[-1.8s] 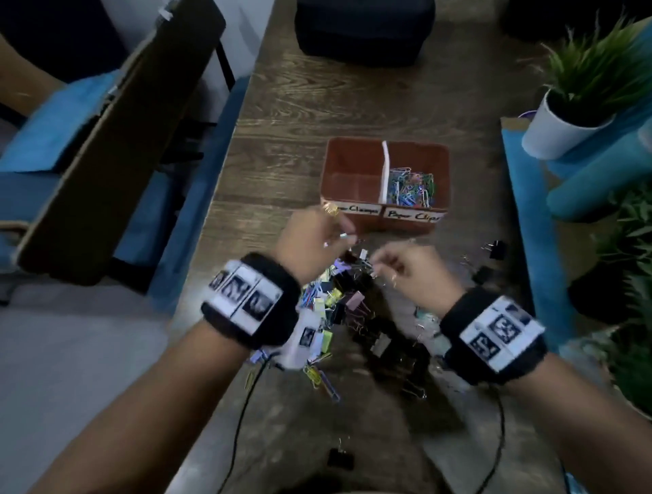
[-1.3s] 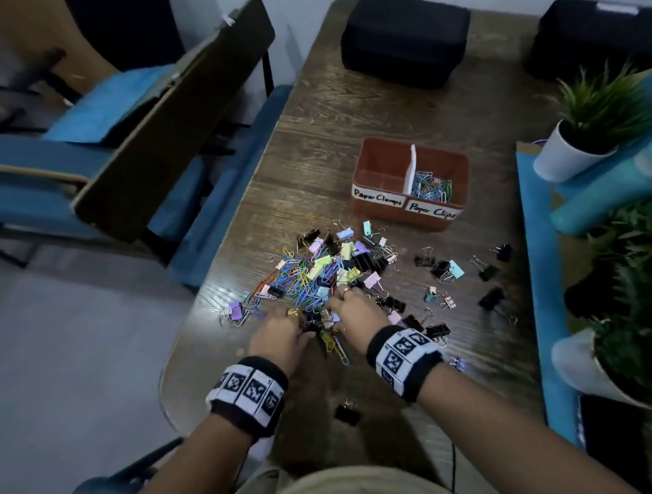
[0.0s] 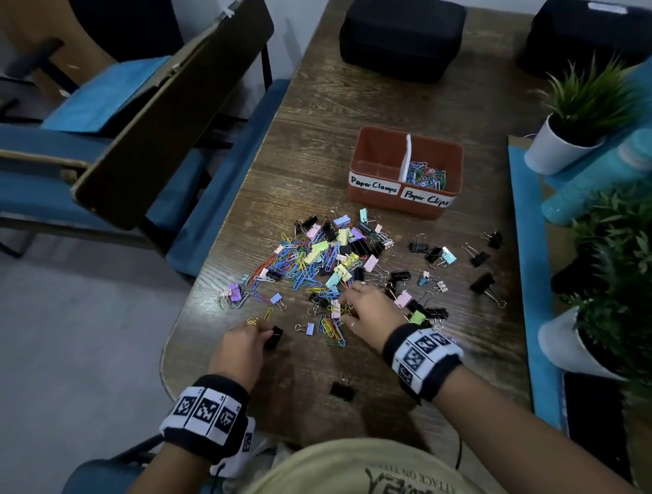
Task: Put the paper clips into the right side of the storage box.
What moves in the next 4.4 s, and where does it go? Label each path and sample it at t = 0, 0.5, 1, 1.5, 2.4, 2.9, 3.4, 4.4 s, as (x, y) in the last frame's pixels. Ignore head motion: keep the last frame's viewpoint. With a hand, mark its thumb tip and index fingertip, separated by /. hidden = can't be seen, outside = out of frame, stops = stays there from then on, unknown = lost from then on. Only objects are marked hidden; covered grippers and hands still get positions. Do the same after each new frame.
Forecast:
pink binder clip: (335, 309) (337, 311) (339, 313) (341, 315) (391, 328) hidden hidden hidden
black binder clip: (273, 337) (276, 331) (280, 325) (284, 318) hidden hidden (243, 347) (243, 347)
small blue binder clip: (310, 329) (310, 329) (310, 329) (310, 329) (304, 358) (273, 364) stops
left hand: (267, 331)/(265, 332) (327, 307)/(318, 298) (283, 323)/(282, 322) (270, 317)/(281, 306) (306, 351)/(296, 341) (262, 332)/(262, 293) (283, 354)/(273, 317) (292, 327)/(295, 302)
right hand: (341, 313)/(339, 300) (344, 315)/(344, 316) (353, 317)/(330, 295) (342, 320)/(329, 302) (386, 332)/(378, 313) (371, 314)/(350, 300) (365, 328)/(348, 306) (365, 330)/(339, 300)

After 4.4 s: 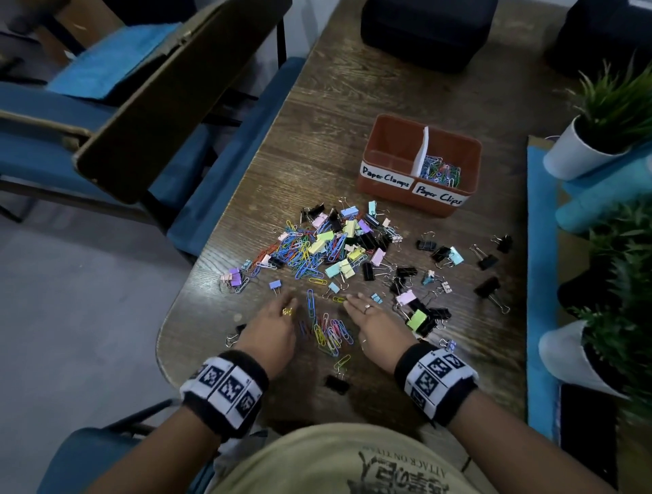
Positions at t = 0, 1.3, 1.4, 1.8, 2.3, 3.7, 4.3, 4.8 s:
purple binder clips: (234, 277) (228, 267) (229, 271) (232, 290) (222, 296) (213, 295) (221, 294) (228, 294)
left hand: (291, 317)/(296, 292) (234, 277)/(228, 265) (237, 283)/(229, 270) (239, 300)/(237, 279) (230, 303)/(228, 293) (218, 302)/(214, 297) (246, 292)/(237, 283) (313, 327)/(321, 311)
right hand: (365, 325)/(340, 293) (288, 270)/(281, 260) (270, 265)/(259, 255) (269, 262)/(268, 260) (265, 311)/(263, 294) (287, 309)/(283, 311) (316, 316)/(277, 310) (339, 342)/(339, 294)

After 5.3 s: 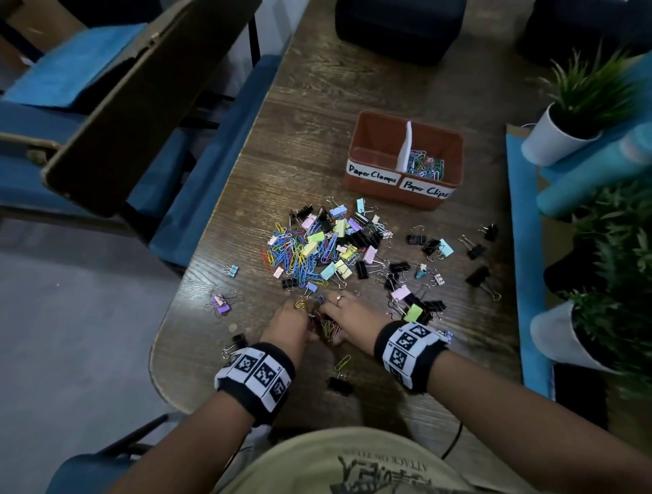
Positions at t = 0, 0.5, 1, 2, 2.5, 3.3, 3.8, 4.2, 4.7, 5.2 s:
bunch of colored paper clips: (324, 323) (314, 334) (313, 338) (436, 161) (428, 166) (428, 166) hidden hidden hidden hidden
small bunch of paper clips: hidden hidden hidden (353, 333) (353, 333) (352, 343) (343, 339) (333, 353) (338, 339) (383, 316)
left hand: (312, 331)/(305, 305) (290, 331)/(285, 321) (281, 328)/(280, 318) (446, 148)/(424, 145) (315, 324)/(320, 315) (302, 350)/(311, 336) (319, 314)/(331, 317) (312, 328)/(318, 331) (323, 330)/(329, 316) (334, 322)/(329, 314)
right hand: (334, 336)/(320, 305) (327, 337)/(306, 311) (350, 318)/(325, 323) (445, 155)/(445, 143) (365, 315)/(346, 310) (386, 328)/(363, 319) (358, 343)/(343, 329) (346, 355)/(337, 342) (356, 357)/(346, 342) (407, 325)/(386, 308)

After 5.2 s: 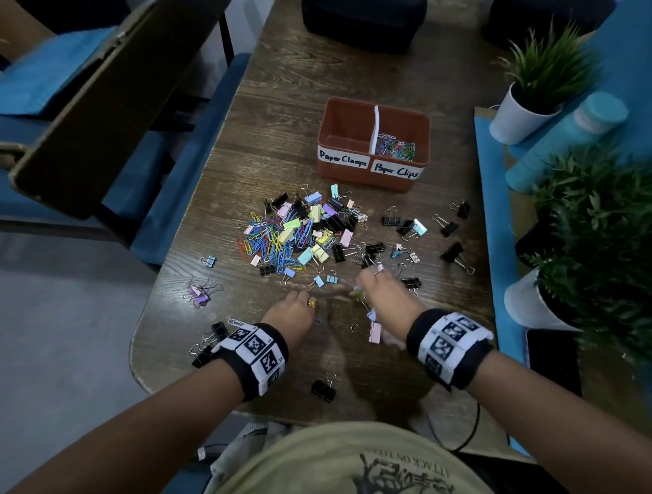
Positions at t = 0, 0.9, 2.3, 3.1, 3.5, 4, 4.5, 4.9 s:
small bunch of paper clips: (360, 295) (401, 143) (392, 142) hidden hidden hidden hidden hidden
bunch of yellow paper clips: hidden hidden hidden hidden (254, 256) (246, 262) (250, 267) (258, 269)
bunch of blue paper clips: hidden hidden (317, 248) (336, 242) (323, 256) (309, 265) (299, 292) (299, 311)
left hand: (313, 304)/(308, 298) (391, 127)/(406, 116) (290, 278)/(273, 266) (286, 283)/(287, 278) (257, 264)/(256, 265) (248, 274)/(262, 250) (274, 257)/(266, 279) (277, 300)/(263, 291)
right hand: (382, 300)/(361, 286) (411, 146)/(414, 129) (319, 240)/(319, 237) (334, 237)/(325, 237) (307, 253)/(319, 261) (287, 271)/(314, 276) (296, 296)/(298, 283) (315, 299)/(299, 289)

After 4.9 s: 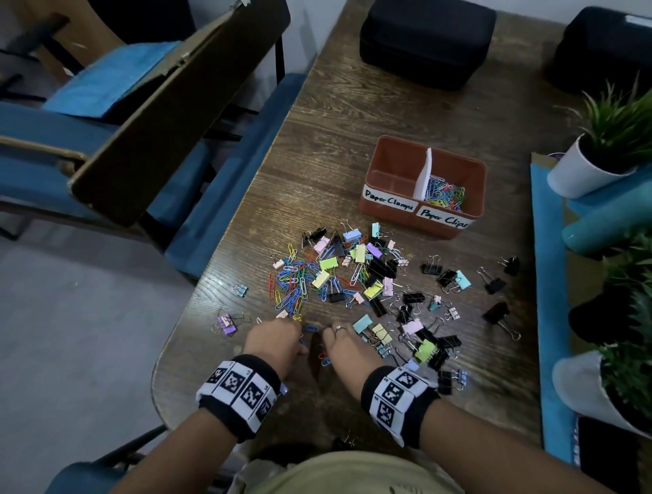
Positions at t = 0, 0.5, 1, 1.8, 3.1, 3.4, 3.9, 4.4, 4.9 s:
bunch of yellow paper clips: (290, 310) (299, 313) (308, 316) (325, 320) (447, 173) hidden hidden hidden hidden
bunch of blue paper clips: (325, 356) (339, 368) (396, 340) (375, 358) (475, 174) (445, 180) hidden hidden hidden
left hand: (305, 342)/(291, 329) (305, 342)/(303, 340) (319, 313)/(303, 327) (328, 328)/(315, 318) (482, 140)/(456, 158) (413, 156)/(408, 162) (297, 318)/(282, 305) (304, 339)/(278, 348) (280, 260)/(278, 259)
right hand: (343, 347)/(328, 332) (358, 358)/(341, 341) (386, 347)/(385, 347) (378, 366)/(373, 351) (481, 166)/(474, 170) (450, 171)/(444, 173) (336, 285)/(320, 270) (332, 306)/(332, 293) (352, 327)/(337, 315)

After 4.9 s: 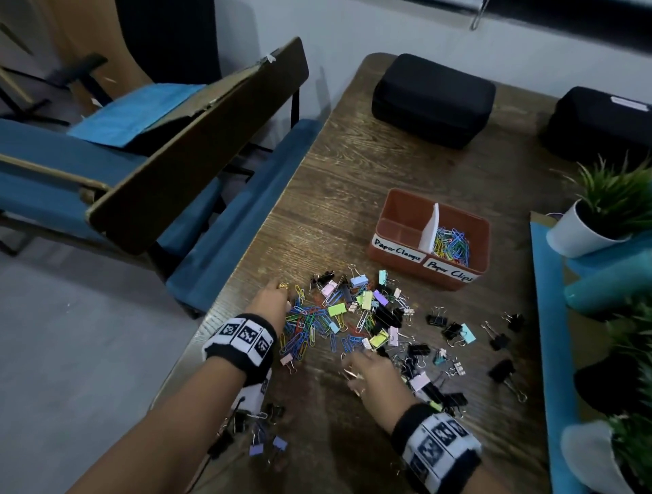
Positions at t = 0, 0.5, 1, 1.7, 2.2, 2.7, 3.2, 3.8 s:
left hand: (287, 302)/(285, 300) (272, 303)/(269, 298) (291, 366)/(286, 358) (359, 377)/(350, 362) (331, 378)/(330, 374) (308, 353)/(313, 343) (293, 338)/(305, 303) (295, 361)/(295, 333)
right hand: (357, 378)/(342, 364) (349, 323)/(330, 312) (331, 346)/(334, 335) (375, 387)/(377, 360) (353, 374)/(347, 354) (361, 364)/(354, 345) (377, 349)/(356, 325) (357, 353)/(343, 327)

